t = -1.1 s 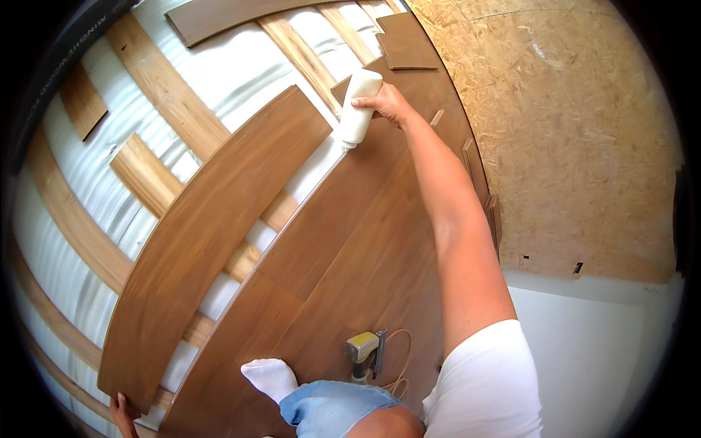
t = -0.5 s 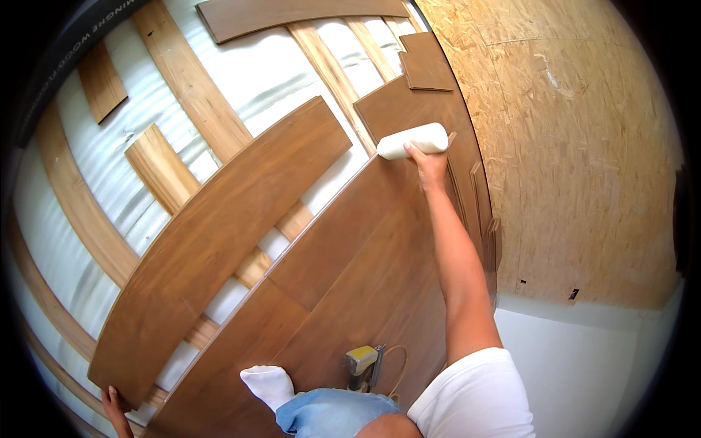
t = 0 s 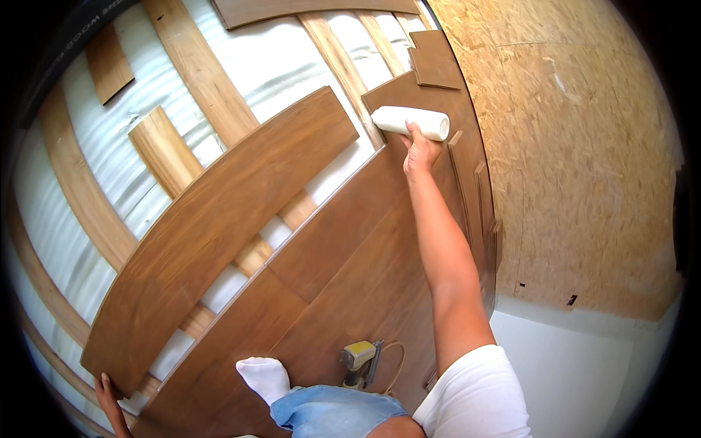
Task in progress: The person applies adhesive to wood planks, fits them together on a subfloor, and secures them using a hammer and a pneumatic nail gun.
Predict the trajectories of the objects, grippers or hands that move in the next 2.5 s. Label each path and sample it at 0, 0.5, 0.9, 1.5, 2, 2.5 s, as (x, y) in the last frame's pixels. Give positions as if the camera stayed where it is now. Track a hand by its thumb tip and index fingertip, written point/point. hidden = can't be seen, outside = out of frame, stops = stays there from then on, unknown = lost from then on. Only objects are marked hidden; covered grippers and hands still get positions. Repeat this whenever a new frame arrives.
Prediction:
white glue bottle: (412, 123) (399, 117) (412, 147) (417, 190) (415, 230) (423, 238)
left hand: (102, 373)/(102, 368) (103, 375)/(102, 370) (103, 375)/(104, 370) (102, 363)/(108, 370) (103, 356)/(108, 365) (91, 356)/(106, 362)
right hand: (409, 121)/(423, 115) (393, 118)/(415, 113) (410, 148)/(427, 144) (437, 197)/(417, 191) (388, 218)/(385, 222) (171, 267)/(168, 236)

